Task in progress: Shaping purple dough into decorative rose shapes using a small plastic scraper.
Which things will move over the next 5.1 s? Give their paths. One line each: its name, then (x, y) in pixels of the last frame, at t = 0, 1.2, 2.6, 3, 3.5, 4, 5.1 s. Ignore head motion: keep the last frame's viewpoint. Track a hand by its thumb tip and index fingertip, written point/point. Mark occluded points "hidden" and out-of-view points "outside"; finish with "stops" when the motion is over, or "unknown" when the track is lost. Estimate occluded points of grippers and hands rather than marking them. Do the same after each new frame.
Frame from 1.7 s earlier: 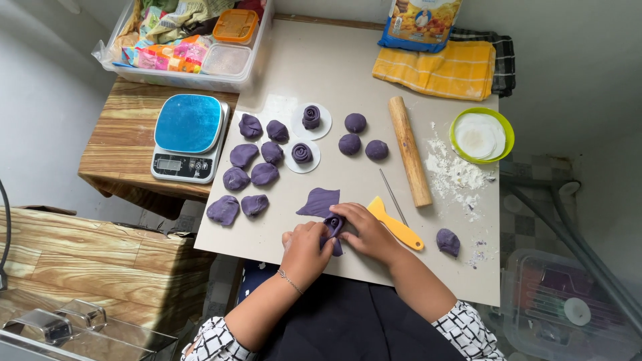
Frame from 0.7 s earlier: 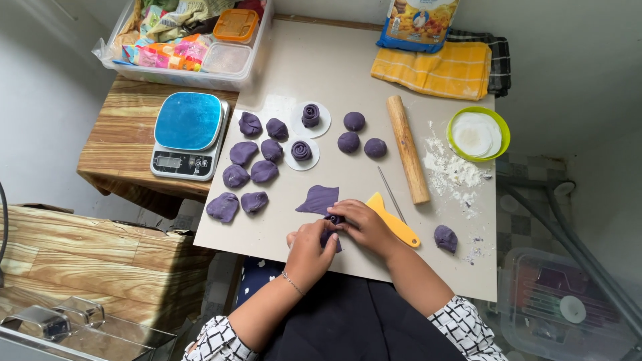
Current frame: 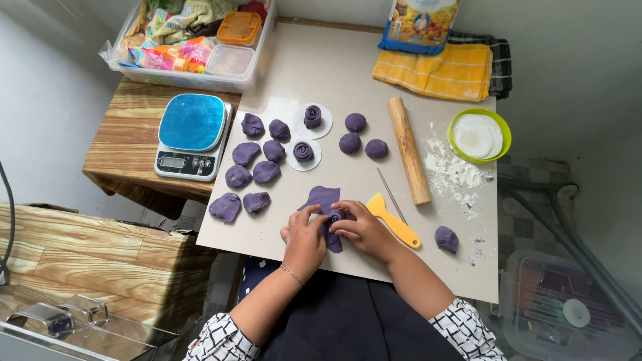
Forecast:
left hand: (319, 235)/(326, 223) (337, 234)/(331, 224) (336, 255)/(325, 221) (335, 259)/(326, 217) (334, 251)/(323, 210) (332, 253)/(325, 215) (338, 258)/(327, 218)
right hand: (336, 232)/(332, 228) (339, 229)/(334, 216) (340, 225)/(336, 211) (339, 223)/(335, 211) (339, 224)/(336, 210) (338, 226)/(340, 207) (341, 225)/(341, 211)

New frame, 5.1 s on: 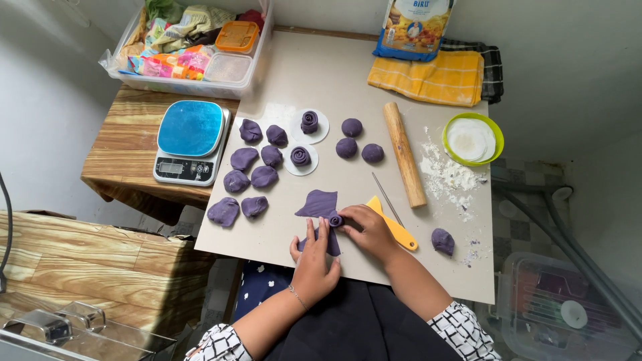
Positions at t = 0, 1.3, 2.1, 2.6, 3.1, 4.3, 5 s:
yellow plastic scraper: (392, 225) (392, 225) (392, 225) (381, 217) (385, 218) (351, 182) (332, 181)
left hand: (336, 260)/(325, 221) (326, 251)/(320, 219) (329, 252)/(322, 216) (316, 234)/(303, 209) (315, 235)/(304, 209) (313, 231)/(305, 205) (311, 230)/(304, 207)
right hand: (339, 227)/(339, 214) (335, 227)/(335, 212) (334, 228)/(335, 213) (386, 231)/(394, 221) (397, 236)/(405, 228) (362, 178)/(355, 179) (340, 173)/(336, 178)

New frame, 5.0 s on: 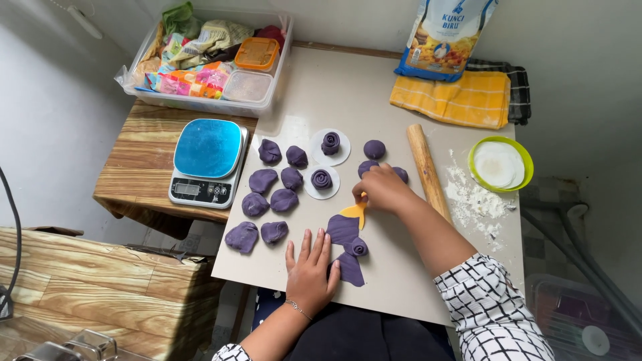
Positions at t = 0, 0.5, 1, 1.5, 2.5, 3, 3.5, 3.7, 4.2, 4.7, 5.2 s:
yellow plastic scraper: (358, 209) (347, 211) (329, 227) (322, 237) (373, 240) (413, 274) (433, 254) stops
left hand: (337, 262)/(329, 237) (332, 263)/(326, 241) (320, 246)/(314, 228) (305, 250)/(306, 229) (327, 230)/(322, 218) (341, 231)/(327, 209) (345, 232)/(336, 209) (347, 235)/(339, 211) (368, 252)/(346, 219) stops
right hand: (365, 200)/(361, 205) (360, 206)/(348, 206) (343, 207)/(338, 214) (323, 219)/(322, 226) (378, 218)/(378, 222) (401, 245)/(397, 240) (352, 231)/(344, 220) (350, 232)/(345, 222) (362, 230)/(357, 231) (362, 230)/(359, 233) (359, 229)/(357, 228)

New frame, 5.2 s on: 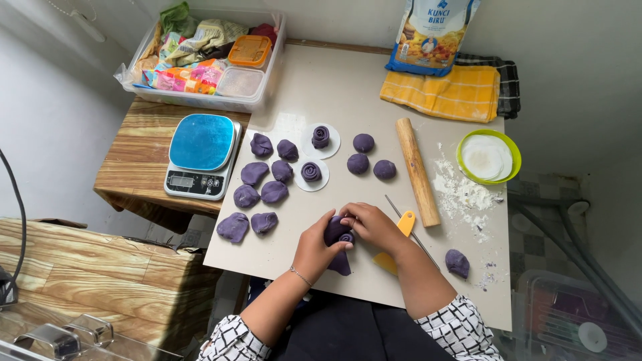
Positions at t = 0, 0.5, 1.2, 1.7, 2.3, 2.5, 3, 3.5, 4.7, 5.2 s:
left hand: (350, 245)/(333, 209) (328, 229)/(327, 217) (340, 240)/(338, 232) (346, 247)/(336, 242) (347, 250)/(338, 257) (348, 252)/(339, 258) (343, 254)/(339, 255) (345, 250)/(335, 251) (348, 246)/(344, 229) (349, 247)/(344, 229)
right hand: (343, 218)/(341, 217) (347, 220)/(344, 220) (354, 232)/(352, 231) (356, 241)/(357, 234) (356, 243)/(362, 243) (356, 244)/(362, 245) (356, 248)/(356, 250) (355, 251)/(357, 252) (358, 237)/(359, 238) (355, 239)/(359, 240)

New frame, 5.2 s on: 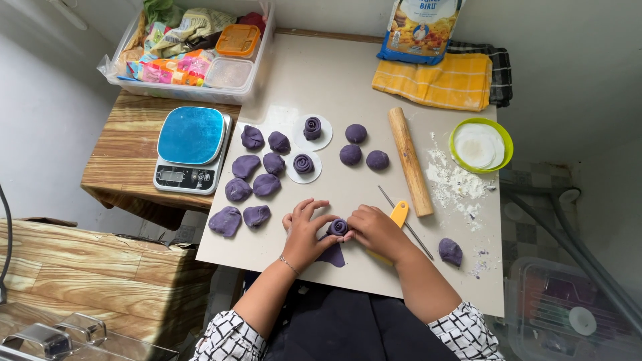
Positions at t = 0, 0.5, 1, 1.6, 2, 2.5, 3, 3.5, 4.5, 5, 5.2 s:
yellow plastic scraper: (395, 222) (395, 222) (395, 222) (395, 222) (395, 222) (384, 255) (378, 253) (376, 298) (352, 286) (329, 275) (324, 274)
left hand: (341, 239)/(336, 221) (336, 253)/(327, 226) (340, 259)/(327, 229) (330, 247)/(323, 225) (335, 239)/(333, 223) (325, 250)/(316, 224) (337, 290)/(334, 257) (321, 291)/(313, 259) (310, 286)/(303, 256) (295, 274)/(295, 252) (295, 273)/(295, 252)
right hand: (347, 231)/(350, 232) (342, 239)/(351, 236) (333, 243)/(354, 239) (339, 239)/(350, 240) (342, 236)/(350, 237) (381, 232)/(373, 222) (391, 241)/(380, 237) (385, 305)/(384, 289) (360, 303)/(362, 289) (337, 295)/(337, 280) (332, 292)/(333, 278)

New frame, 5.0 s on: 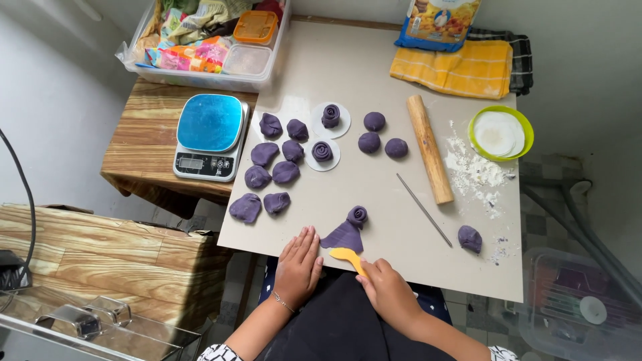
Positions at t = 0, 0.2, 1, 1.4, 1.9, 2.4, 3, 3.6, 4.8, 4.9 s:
yellow plastic scraper: (353, 259) (349, 258) (359, 262) (367, 257) (364, 257) (360, 257) (364, 253) (424, 211) stops
left hand: (320, 258)/(319, 236) (320, 257)/(319, 236) (324, 258)/(324, 238) (324, 258)/(325, 239) (325, 257)/(325, 238) (326, 254)/(325, 239) (329, 245)/(341, 224) (340, 229)/(350, 227) (352, 219)/(357, 217) (347, 222)/(356, 219)
right hand: (360, 278)/(360, 265) (355, 276)/(355, 262) (366, 281)/(365, 265) (374, 274)/(373, 259) (362, 266)/(366, 251) (364, 266)/(364, 256) (382, 258)/(382, 250) (435, 241)/(451, 228) (378, 215)/(372, 213) (378, 216)/(372, 213)

